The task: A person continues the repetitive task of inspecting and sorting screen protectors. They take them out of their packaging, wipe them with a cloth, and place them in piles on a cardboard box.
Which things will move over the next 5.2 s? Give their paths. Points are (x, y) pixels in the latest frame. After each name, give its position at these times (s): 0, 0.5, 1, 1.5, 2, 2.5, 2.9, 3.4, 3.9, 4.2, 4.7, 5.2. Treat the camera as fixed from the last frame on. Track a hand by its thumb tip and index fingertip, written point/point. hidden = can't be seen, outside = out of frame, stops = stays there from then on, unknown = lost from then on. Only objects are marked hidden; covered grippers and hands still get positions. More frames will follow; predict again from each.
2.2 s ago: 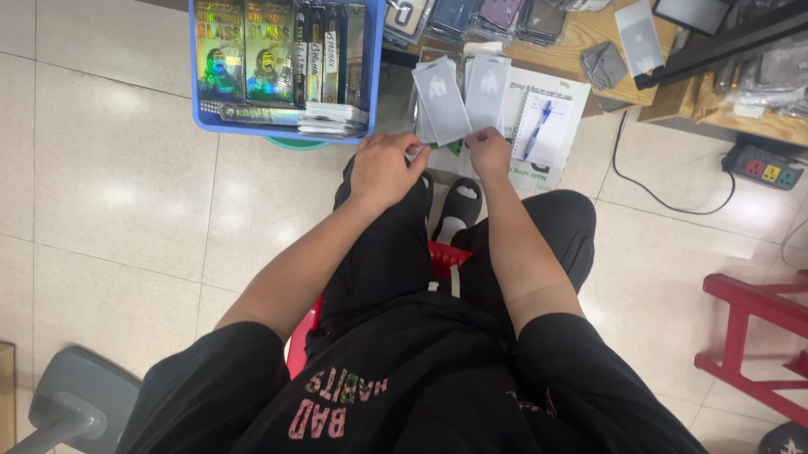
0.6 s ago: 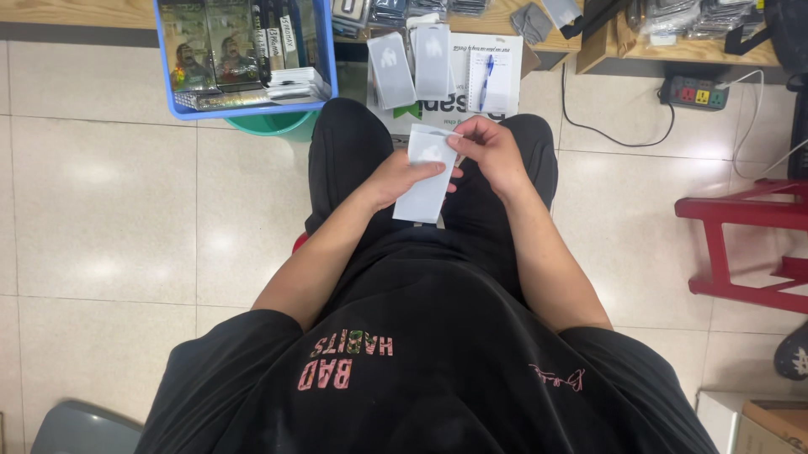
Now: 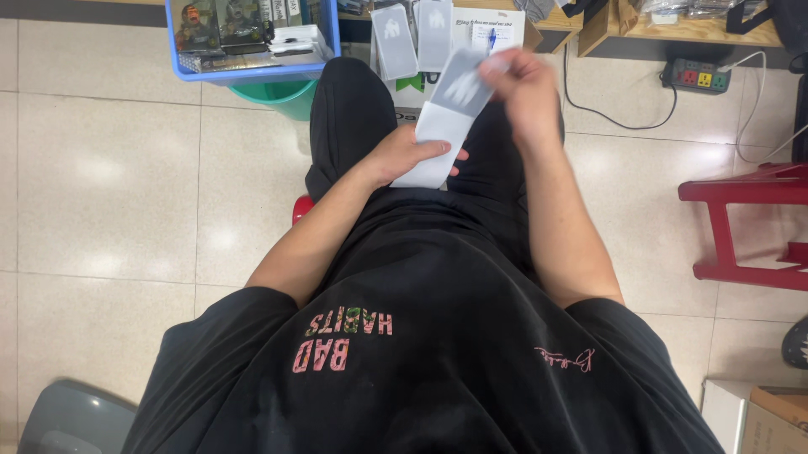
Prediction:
white paper sleeve: (431, 148) (421, 166) (415, 109) (421, 171) (416, 150) (415, 159) (414, 166) (418, 171) (421, 190) (392, 153) (364, 130) (359, 128)
translucent printed plastic sleeve: (462, 86) (457, 101) (454, 97) (449, 135) (442, 140) (447, 151) (450, 147) (437, 200) (431, 204) (408, 183) (405, 153) (409, 155)
black glass screen protector with gorilla print: (460, 92) (457, 101) (454, 97) (449, 135) (442, 138) (450, 143) (485, 92) (452, 139) (433, 156) (404, 102) (376, 92) (380, 92)
left hand: (451, 153)/(462, 146) (427, 105)/(468, 117) (460, 143)/(428, 82) (430, 109)/(479, 127) (455, 150)/(469, 133) (457, 170)/(471, 147) (452, 168)/(471, 150) (425, 111)/(486, 137) (426, 113)/(466, 145) (369, 89)/(433, 100) (331, 80)/(397, 62) (337, 81)/(411, 66)
right hand: (483, 75)/(490, 75) (491, 60)/(497, 58) (485, 80)/(481, 76) (468, 107)/(468, 94) (484, 94)/(488, 76) (474, 135)/(483, 119) (524, 58)/(532, 55) (474, 91)/(480, 84) (426, 152)/(431, 73) (391, 221)/(389, 144) (410, 193)/(416, 123) (408, 179)/(412, 97)

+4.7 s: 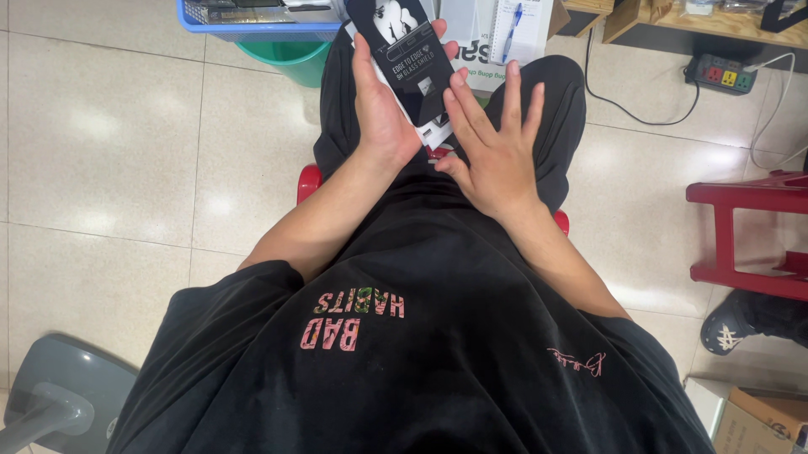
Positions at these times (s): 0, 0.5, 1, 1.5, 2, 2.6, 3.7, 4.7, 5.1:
white paper sleeve: (398, 101) (399, 97) (388, 68) (406, 81) (416, 98) (429, 121) (459, 97) (462, 169) (445, 171)
translucent printed plastic sleeve: (432, 130) (438, 133) (443, 144) (448, 153) (449, 174) (448, 180) (467, 166) (503, 128) (479, 159)
black glass screen protector with gorilla print: (408, 61) (415, 61) (420, 54) (429, 58) (465, 69) (454, 109) (475, 137) (469, 113) (457, 98)
left hand: (362, 43)/(434, 30) (369, 45)/(451, 34) (383, 49)/(457, 38) (397, 54)/(444, 36) (445, 95)/(448, 72) (438, 66)/(487, 108) (467, 107)/(480, 107) (475, 102)/(515, 116) (430, 71)/(491, 96)
right hand: (436, 173)/(449, 98) (437, 158)/(449, 70) (400, 179)/(405, 88) (439, 134)/(455, 35) (432, 163)/(428, 56) (488, 151)/(474, 61) (540, 131)/(530, 116) (534, 57)/(531, 47) (513, 104)/(519, 109)

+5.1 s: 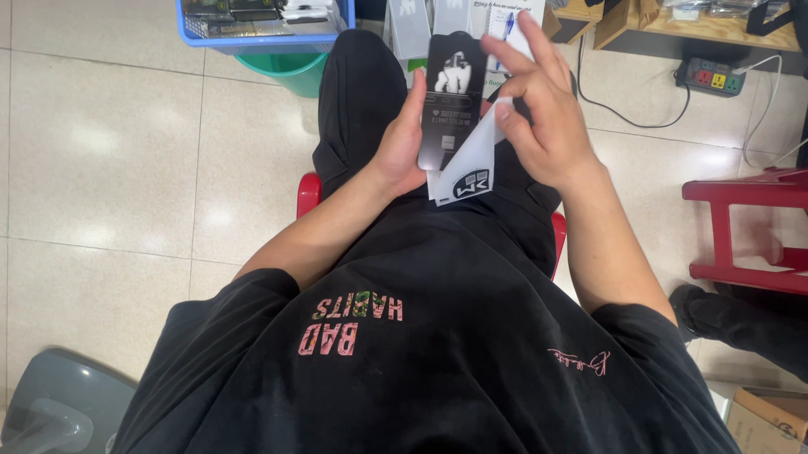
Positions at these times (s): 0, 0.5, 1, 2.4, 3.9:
white paper sleeve: (439, 174) (428, 150) (449, 105) (441, 151) (428, 110)
translucent printed plastic sleeve: (472, 161) (457, 214) (423, 185) (496, 97) (465, 119)
black glass screen protector with gorilla print: (449, 103) (418, 80) (401, 68) (434, 89) (603, 27)
left hand: (423, 78)/(482, 100) (381, 65)/(454, 81) (351, 55)/(433, 47) (415, 65)/(464, 84) (456, 128)/(457, 96)
right hand: (503, 108)/(509, 112) (451, 185)/(451, 189) (430, 149)/(431, 153) (547, 80)/(565, 70) (674, 47)/(669, 62)

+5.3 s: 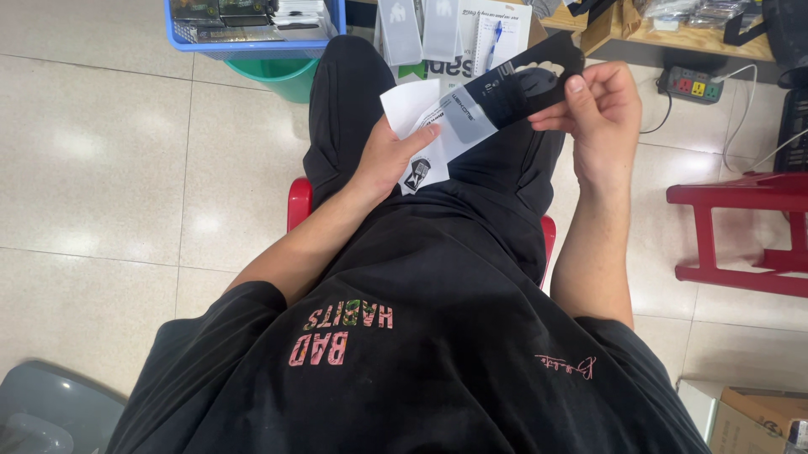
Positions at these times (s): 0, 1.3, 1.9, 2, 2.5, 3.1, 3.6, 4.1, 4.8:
white paper sleeve: (414, 130) (429, 113) (430, 102) (428, 102) (427, 92) (434, 129) (424, 138) (436, 147) (441, 152)
translucent printed plastic sleeve: (448, 136) (444, 158) (439, 150) (437, 149) (436, 149) (453, 149) (510, 79) (513, 66) (505, 70)
black glass screen protector with gorilla print: (518, 88) (462, 123) (448, 134) (447, 133) (437, 145) (453, 149) (510, 79) (513, 66) (505, 70)
left hand: (439, 134)/(434, 105) (457, 132)/(458, 120) (451, 125)/(450, 106) (451, 122)/(450, 105) (447, 111)/(447, 95) (458, 144)/(469, 134) (436, 117)/(440, 118) (453, 141)/(458, 129) (455, 146)/(459, 141)
right hand: (575, 85)/(584, 92) (500, 110)/(511, 106) (481, 127)/(495, 128) (479, 130)/(490, 133) (470, 137)/(462, 110) (498, 119)/(501, 63) (578, 47)/(574, 60) (607, 32)/(596, 34) (591, 41)/(583, 52)

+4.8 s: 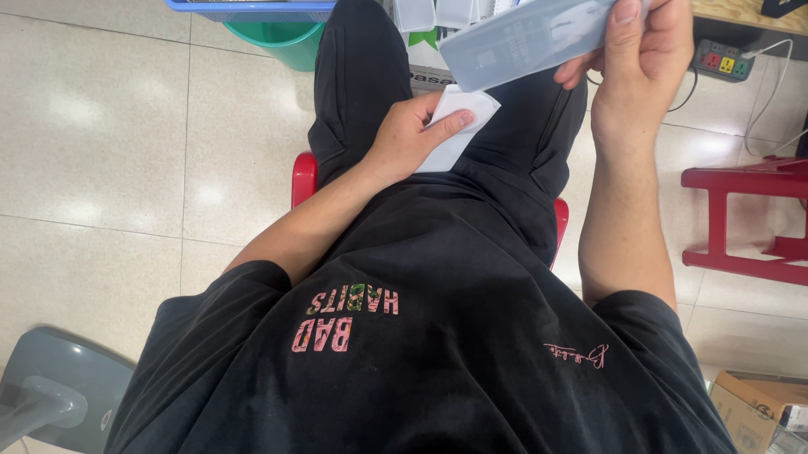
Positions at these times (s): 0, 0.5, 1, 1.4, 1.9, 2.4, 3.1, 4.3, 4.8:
white paper sleeve: (453, 129) (452, 128) (452, 133) (452, 134) (453, 135) (468, 119) (455, 73) outside outside
translucent printed plastic sleeve: (530, 38) (529, 56) (526, 60) (527, 63) (531, 65) (547, 61) hidden hidden hidden
black glass screen protector with gorilla print: (530, 38) (529, 56) (526, 60) (527, 63) (531, 65) (547, 61) hidden hidden hidden
left hand: (469, 122)/(473, 116) (463, 117)/(472, 110) (461, 119)/(469, 119) (461, 119)/(468, 122) (470, 118)/(463, 134) (490, 103)/(497, 102) (454, 22)/(460, 30) (420, 43)/(403, 45) (417, 44)/(400, 48)
right hand: (633, 5)/(621, 18) (613, 12)/(599, 19) (595, 18)/(588, 33) (595, 18)/(584, 40) (602, 12)/(595, 48) (609, 16)/(601, 38) (468, 95)/(476, 60) (408, 22)/(426, 3) (414, 22)/(433, 21)

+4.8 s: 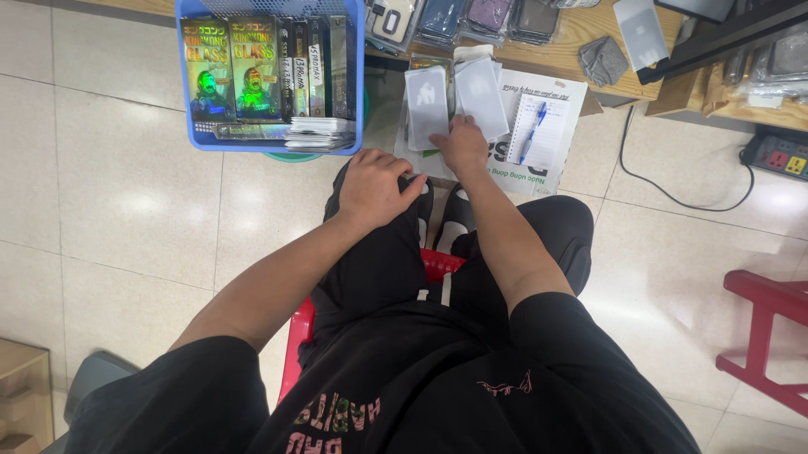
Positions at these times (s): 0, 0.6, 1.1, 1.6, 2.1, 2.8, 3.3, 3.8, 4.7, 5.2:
white paper sleeve: (427, 107) (443, 91) (452, 141) (487, 176) (487, 179) (466, 213) (466, 210) (461, 213) (450, 234) (449, 235)
screen protector in translucent sleeve: hidden (445, 90) (448, 156) (489, 195) (524, 190) (505, 194) (506, 197) (505, 201) (489, 207) (500, 208)
left hand: (426, 185)/(411, 182) (425, 170)/(395, 134) (469, 208)/(426, 148) (461, 224)/(471, 180) (464, 229)/(468, 182) (464, 250)/(486, 236) (461, 246)/(481, 232) (456, 250)/(478, 233) (481, 229)/(488, 222) (481, 239)/(487, 227)
right hand: (432, 138)/(453, 134) (455, 140)/(466, 141) (440, 217)/(466, 184) (518, 186)/(515, 186) (553, 189)/(548, 193) (505, 201)/(510, 194) (497, 206)/(520, 198) (522, 197)/(522, 201) (512, 197)/(514, 199) (525, 195)/(528, 200)

